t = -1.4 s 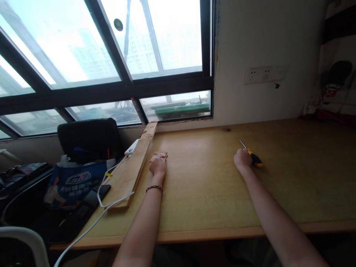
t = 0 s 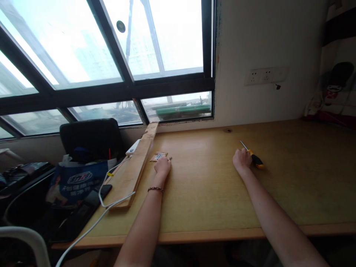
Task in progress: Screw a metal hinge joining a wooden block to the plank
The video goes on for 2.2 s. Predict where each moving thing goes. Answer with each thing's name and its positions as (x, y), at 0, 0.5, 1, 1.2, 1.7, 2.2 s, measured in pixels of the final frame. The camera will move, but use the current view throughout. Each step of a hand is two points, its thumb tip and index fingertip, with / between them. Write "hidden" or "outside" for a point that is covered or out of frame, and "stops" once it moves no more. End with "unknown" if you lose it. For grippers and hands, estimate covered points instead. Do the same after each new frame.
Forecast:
single metal screw: (170, 159) (200, 160) hidden hidden hidden hidden
left hand: (169, 160)/(168, 162) (199, 161)/(197, 165) (204, 164)/(204, 164) (204, 166)/(206, 165) (203, 167)/(199, 175) (203, 168)/(199, 175)
right hand: (238, 153)/(237, 153) (202, 162)/(199, 164) (202, 162)/(199, 162) (203, 161)/(201, 161) (236, 156)/(234, 155) (237, 155)/(236, 157)

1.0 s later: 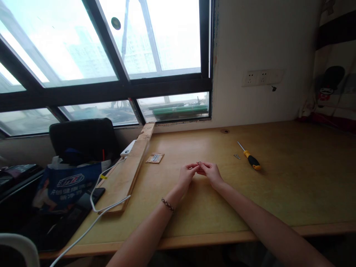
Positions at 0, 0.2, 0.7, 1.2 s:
left hand: (201, 166)/(202, 166) (201, 167)/(203, 166) (200, 169)/(196, 177) (200, 169)/(196, 177)
right hand: (199, 163)/(196, 164) (200, 163)/(198, 163) (233, 157)/(231, 156) (234, 156)/(234, 158)

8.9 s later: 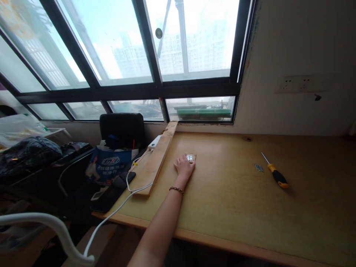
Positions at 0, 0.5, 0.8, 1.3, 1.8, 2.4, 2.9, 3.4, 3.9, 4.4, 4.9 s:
long wooden plank: (156, 156) (156, 156) (156, 156) (156, 156) (176, 160) (220, 170) (236, 168) (234, 170) (237, 169) stops
small wooden block with metal hinge: (190, 159) (196, 161) (201, 165) stops
left hand: (193, 161)/(186, 157) (199, 165)/(192, 160) (204, 169)/(197, 162) (171, 154)/(159, 150) unknown

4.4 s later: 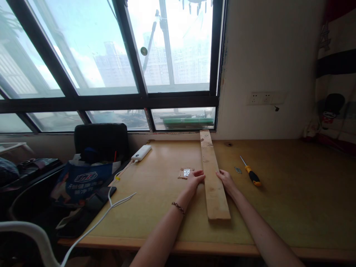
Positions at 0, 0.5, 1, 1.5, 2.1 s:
small wooden block with metal hinge: (186, 173) (186, 173) (188, 174) (189, 171) (207, 174)
left hand: (206, 176)/(203, 171) (200, 172)/(198, 168) (191, 180)/(185, 167) (192, 176)/(184, 162) (211, 184)/(202, 162)
right hand: (215, 171)/(213, 171) (218, 170)/(216, 168) (220, 170)/(220, 168) (221, 169)/(222, 166) (209, 175)/(210, 173)

